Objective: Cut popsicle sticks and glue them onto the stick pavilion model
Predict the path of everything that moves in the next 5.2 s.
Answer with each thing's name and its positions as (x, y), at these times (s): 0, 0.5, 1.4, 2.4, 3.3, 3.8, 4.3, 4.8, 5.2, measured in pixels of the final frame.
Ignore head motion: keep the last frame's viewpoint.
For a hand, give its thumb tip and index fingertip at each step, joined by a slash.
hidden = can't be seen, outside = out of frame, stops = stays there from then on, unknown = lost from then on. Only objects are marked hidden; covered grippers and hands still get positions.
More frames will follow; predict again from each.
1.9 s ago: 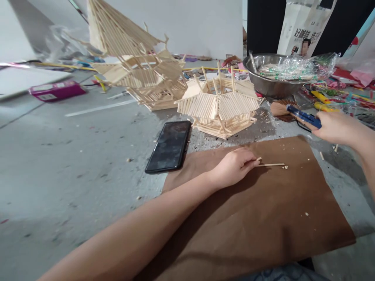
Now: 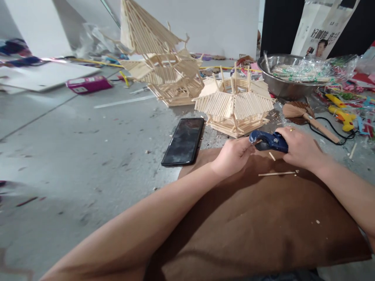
blue pipe cutter: (271, 141) (271, 142) (271, 143) (270, 142) (270, 142) (270, 142) (270, 143) (282, 125) (280, 130)
short wooden stick piece: (257, 143) (257, 143) (254, 145) (257, 141) (254, 142) (257, 142) (253, 144) (259, 142) (262, 151)
left hand: (249, 146)/(254, 151) (249, 146)/(253, 153) (258, 146)/(256, 154) (252, 146)/(253, 150) (250, 147)/(253, 153) (253, 146)/(253, 153) (255, 147)/(254, 154) (261, 146)/(258, 156) (261, 154)/(261, 154)
right hand: (287, 149)/(276, 137) (287, 150)/(276, 139) (284, 149)/(281, 143) (280, 149)/(277, 139) (283, 149)/(277, 140) (283, 149)/(277, 141) (285, 149)/(281, 143) (287, 135)/(288, 128) (279, 140)/(286, 130)

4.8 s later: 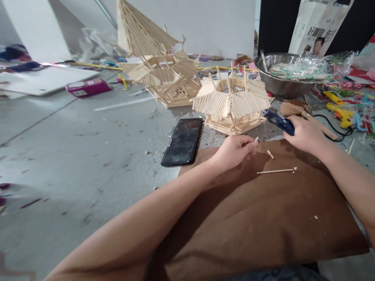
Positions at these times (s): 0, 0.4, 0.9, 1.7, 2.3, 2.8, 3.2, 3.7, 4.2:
blue pipe cutter: (280, 123) (277, 129) (277, 131) (279, 131) (283, 135) (285, 130) stops
short wooden stick piece: (256, 140) (260, 149) (265, 153) (256, 159) (255, 158) stops
short wooden stick piece: (270, 155) (270, 155) (270, 155) (258, 159) (257, 157) stops
left hand: (258, 144)/(256, 154) (259, 152)/(260, 153) (256, 152)/(267, 147) (249, 155)/(260, 157) (248, 153)/(258, 155) stops
right hand: (285, 132)/(286, 126) (277, 138)/(284, 128) (276, 139)/(284, 129) (276, 139)/(283, 129) (278, 144)/(281, 129) (286, 122)/(286, 115) (306, 76)/(303, 79) (270, 93)/(269, 94) unknown

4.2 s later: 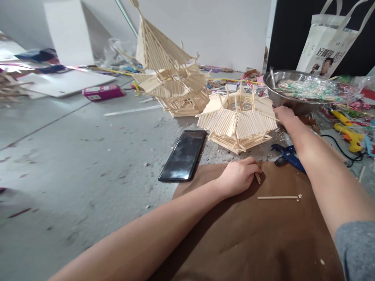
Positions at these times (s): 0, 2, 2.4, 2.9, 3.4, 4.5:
medium wooden stick: hidden hidden (285, 141) (271, 167) (268, 162) (269, 157)
thin wooden stick: hidden hidden (283, 141) (269, 169) (266, 165) (260, 159)
left hand: (250, 172)/(260, 174) (250, 171)/(260, 174) (257, 167)/(263, 161) (263, 169)/(259, 177) (261, 166)/(260, 169) (258, 164)/(261, 160)

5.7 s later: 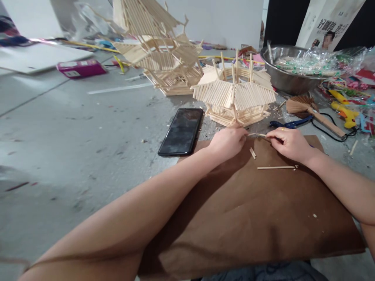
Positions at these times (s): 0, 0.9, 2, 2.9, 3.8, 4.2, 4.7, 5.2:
short wooden stick piece: (252, 154) hidden (260, 136) (264, 141) (259, 135) (260, 140) (260, 142) (264, 137)
medium wooden stick: (261, 135) (265, 135) (264, 142) (265, 147) (261, 141) (263, 143) (262, 144) (268, 139)
left hand: (244, 138)/(247, 138) (252, 151)/(253, 153) (261, 138)/(263, 136) (265, 146)/(267, 147) (264, 138)/(261, 143) (264, 134)/(261, 138) (266, 135)/(260, 140) (263, 142)/(265, 130)
right hand: (273, 139)/(265, 138) (271, 133)/(266, 134) (267, 134)/(268, 129) (264, 142)/(266, 131) (259, 147)/(258, 150) (258, 149)/(259, 155) (257, 149)/(256, 155) (266, 145)/(272, 153)

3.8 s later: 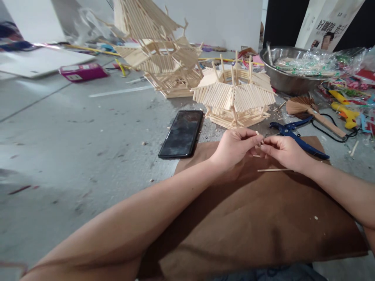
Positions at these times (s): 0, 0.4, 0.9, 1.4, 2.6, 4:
short wooden stick piece: (259, 137) (260, 141) (260, 143) (264, 139) (264, 150) (263, 147)
medium wooden stick: (261, 143) (263, 144) (262, 146) (267, 140) (267, 151) (266, 146)
left hand: (264, 139)/(261, 144) (264, 136)/(261, 140) (266, 137)/(260, 141) (263, 144)/(265, 131) (266, 148)/(264, 150) (264, 150)/(256, 155)
right hand: (259, 148)/(258, 152) (258, 150)/(259, 156) (257, 151)/(256, 157) (266, 146)/(272, 154) (264, 154)/(272, 162) (264, 151)/(267, 154)

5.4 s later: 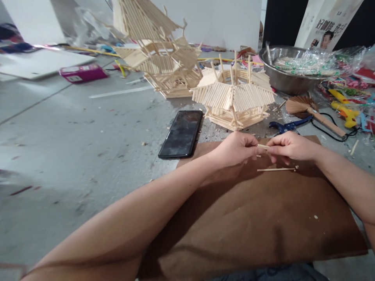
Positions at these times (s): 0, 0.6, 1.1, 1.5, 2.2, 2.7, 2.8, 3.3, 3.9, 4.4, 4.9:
blue pipe cutter: (287, 127) (287, 127) (287, 127) (287, 127) (287, 127) (287, 127) (287, 127) (287, 127) (287, 127) (289, 131) (317, 106)
short wooden stick piece: (262, 148) (264, 147) (264, 138) (265, 140) (260, 134) (262, 136) (261, 136) (266, 138) (266, 138) (258, 131) (258, 130)
medium wooden stick: (265, 147) (270, 144) (269, 133) (267, 134) (260, 128) (263, 131) (262, 130) (268, 134) (269, 134) (260, 125) (260, 125)
left hand: (266, 150)/(257, 156) (266, 153)/(257, 164) (269, 145)/(268, 153) (269, 147)/(270, 156) (266, 141)/(267, 147) (269, 144)/(270, 150) (270, 145)/(269, 152) (272, 149)/(271, 154) (269, 147)/(267, 153) (260, 136)/(259, 142) (261, 135)/(262, 138)
right hand: (264, 152)/(267, 158) (266, 147)/(263, 143) (265, 140)/(261, 144) (263, 142)/(263, 146) (259, 152)/(257, 138) (263, 150)/(259, 139) (262, 152)/(257, 140) (263, 144)/(265, 145) (264, 140)/(263, 145) (293, 143)/(301, 142) (323, 116)/(317, 114)

